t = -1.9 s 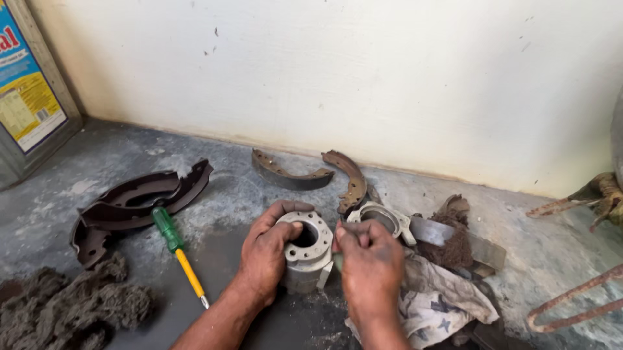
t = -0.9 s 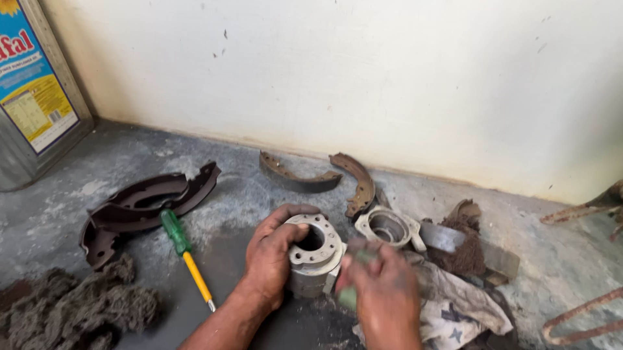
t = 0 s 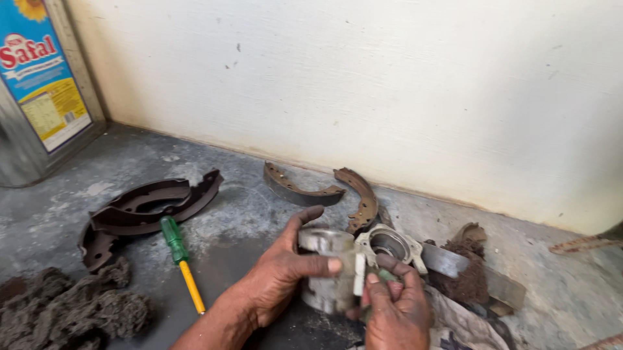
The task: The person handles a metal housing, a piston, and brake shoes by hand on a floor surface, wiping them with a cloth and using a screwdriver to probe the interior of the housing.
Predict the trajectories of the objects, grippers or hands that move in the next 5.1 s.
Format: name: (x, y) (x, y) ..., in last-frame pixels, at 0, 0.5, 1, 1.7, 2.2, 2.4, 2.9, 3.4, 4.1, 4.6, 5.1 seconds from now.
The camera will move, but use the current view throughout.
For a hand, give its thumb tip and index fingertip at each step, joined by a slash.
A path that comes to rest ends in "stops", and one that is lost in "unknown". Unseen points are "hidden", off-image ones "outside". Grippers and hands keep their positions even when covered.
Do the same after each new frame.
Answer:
cylindrical aluminium housing with side bore: (329, 270) (326, 269) (328, 261) (324, 269) (332, 293) (336, 295) (337, 301) (340, 302) (329, 310) stops
round aluminium flange cover with two prongs: (391, 248) (391, 248) (391, 248) (391, 248) (391, 248) (391, 248) (388, 253) (410, 249) (377, 277) (372, 277) (380, 281)
folded red and green sandpaper: (382, 290) (360, 291) (345, 312) hidden hidden hidden (376, 349) stops
left hand: (334, 266)/(320, 213) (335, 245)/(330, 230) (326, 232)/(328, 220) (296, 219)/(335, 237) (321, 248)/(338, 235) (334, 250)/(343, 245) (338, 254)/(339, 253) (336, 252)/(341, 253) (331, 266)/(338, 257) (333, 261)/(335, 258) (335, 262)/(337, 259)
right hand: (371, 274)/(380, 260) (361, 280)/(365, 257) (356, 293)/(353, 283) (315, 305)/(362, 231) (320, 321)/(350, 252) (331, 332)/(359, 252) (383, 290)/(396, 230) (412, 267)/(421, 274) (377, 322)/(386, 295) (372, 317)/(385, 296) (381, 327)/(384, 276)

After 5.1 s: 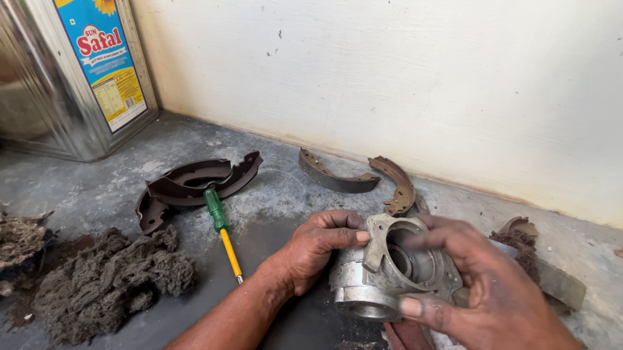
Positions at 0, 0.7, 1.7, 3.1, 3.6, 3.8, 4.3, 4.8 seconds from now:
round aluminium flange cover with two prongs: (411, 257) (399, 252) (390, 252) stops
left hand: (365, 235)/(367, 234) (356, 238)/(360, 235) (352, 231)/(361, 231) (358, 231)/(362, 233) (356, 229)/(356, 232) (356, 229)/(353, 234) stops
right hand: (411, 301)/(415, 253) (393, 284)/(410, 223) (443, 257)/(430, 229) (433, 238)/(416, 229) (436, 250)/(425, 235) (435, 244)/(422, 228) (440, 235)/(436, 226) (435, 260)/(439, 235)

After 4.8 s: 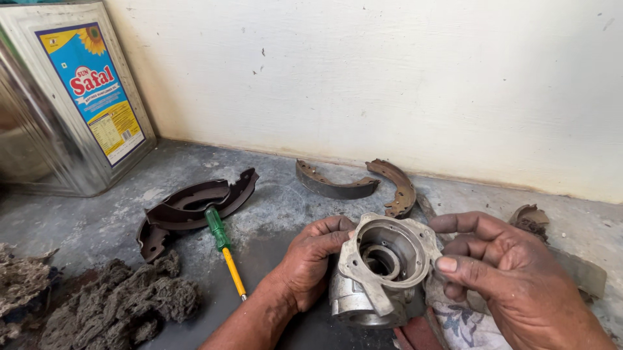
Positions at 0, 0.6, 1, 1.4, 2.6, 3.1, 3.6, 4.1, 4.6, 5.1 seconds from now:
cylindrical aluminium housing with side bore: (360, 297) (362, 299) (363, 298) (365, 297) (354, 287) (370, 267) (378, 262) stops
round aluminium flange cover with two prongs: (390, 254) (388, 255) (386, 251) (385, 252) (374, 243) (397, 228) (375, 217) (370, 217) (372, 215) (380, 215)
left hand: (354, 232)/(353, 240) (352, 239)/(353, 241) (352, 235)/(357, 233) (355, 236)/(368, 231) (346, 225)/(357, 222) (350, 245)/(373, 204) (365, 258)/(371, 205) (370, 259)/(366, 208) (377, 262)/(362, 207) (365, 258)/(372, 211)
right hand: (442, 258)/(445, 233) (439, 243)/(438, 226) (440, 238)/(437, 224) (472, 245)/(433, 238) (379, 327)/(389, 255) (377, 295)/(396, 243) (375, 282)/(400, 223) (376, 285)/(403, 217) (377, 284)/(401, 214) (383, 282)/(404, 221)

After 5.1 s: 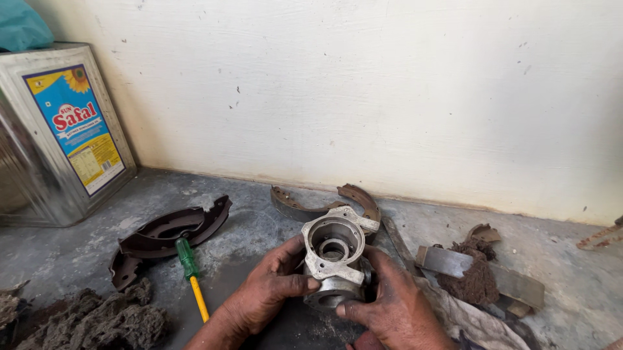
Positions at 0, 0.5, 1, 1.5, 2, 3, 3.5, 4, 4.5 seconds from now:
round aluminium flange cover with two prongs: (334, 241) (342, 243) (346, 243) stops
right hand: (338, 306)/(360, 246) (347, 295)/(362, 247) (352, 289)/(368, 246) (355, 290)/(365, 242) (352, 288)/(367, 245) (356, 289)/(368, 246) (358, 290)/(369, 253) (357, 288)/(370, 253) (358, 292)/(380, 253)

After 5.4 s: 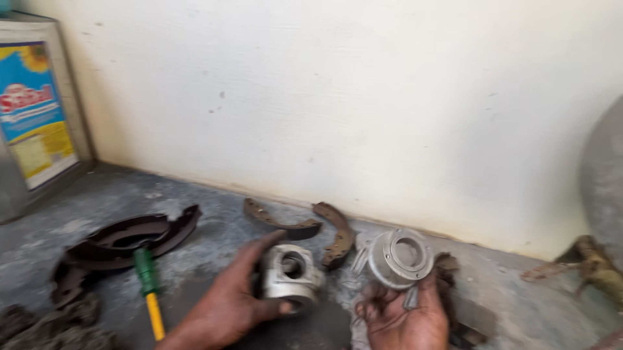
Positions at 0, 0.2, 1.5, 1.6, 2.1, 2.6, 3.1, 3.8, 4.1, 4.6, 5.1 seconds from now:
cylindrical aluminium housing with side bore: (292, 277) (274, 266) (284, 261) stops
round aluminium flange cover with two prongs: (397, 260) (387, 273) (322, 308) (324, 313) (323, 323) (324, 332) (323, 330) (325, 333) (323, 335) (323, 332) (316, 324)
folded red and green sandpaper: hidden hidden outside outside (384, 331) (416, 305) (380, 296) (356, 307) (354, 306) (350, 305) (342, 303)
left hand: (294, 311)/(284, 232) (283, 288)/(264, 226) (334, 346)/(325, 284) outside/(325, 286) outside/(330, 287) outside/(328, 307) outside/(330, 303) outside/(325, 314) outside/(326, 314) outside/(322, 313) outside/(308, 304)
right hand: (432, 268)/(390, 253) (424, 275)/(386, 263) (355, 292)/(343, 310) (353, 296)/(358, 299) outside/(350, 326) (429, 297)/(423, 287) (375, 295)/(376, 270) (345, 313)/(344, 311) (347, 316)/(349, 315) (344, 310)/(345, 307) (338, 308)/(340, 304)

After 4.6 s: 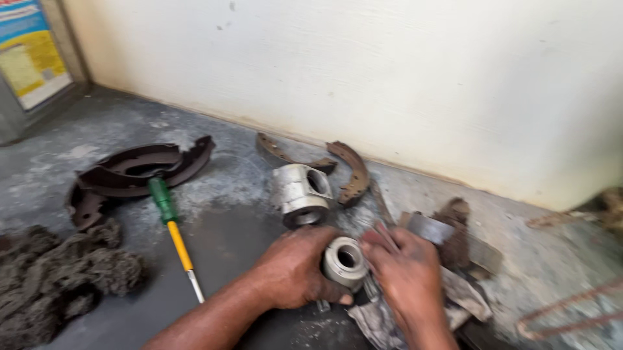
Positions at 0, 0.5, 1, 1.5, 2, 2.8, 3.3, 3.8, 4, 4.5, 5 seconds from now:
folded red and green sandpaper: (380, 240) (374, 238) (375, 236) (381, 243) (377, 241) (383, 242) (377, 239) (374, 243) (367, 226) (380, 233) (372, 234)
left hand: (348, 304)/(343, 246) (347, 297)/(330, 237) (350, 295)/(344, 225) (353, 298)/(345, 233) (353, 295)/(341, 235) (352, 302)/(343, 238) (355, 301)/(331, 245) (348, 294)/(322, 234) (345, 298)/(320, 241) (354, 302)/(333, 241) (352, 305)/(332, 241)
right hand: (365, 245)/(364, 242) (361, 242)/(360, 239) (358, 245)/(359, 241) (357, 249)/(360, 245) (361, 247)/(366, 253) (365, 248)/(367, 246) (361, 243)/(368, 245) (364, 256)/(364, 254) (359, 244)/(364, 242) (370, 242)/(374, 236) (357, 238)/(365, 226)

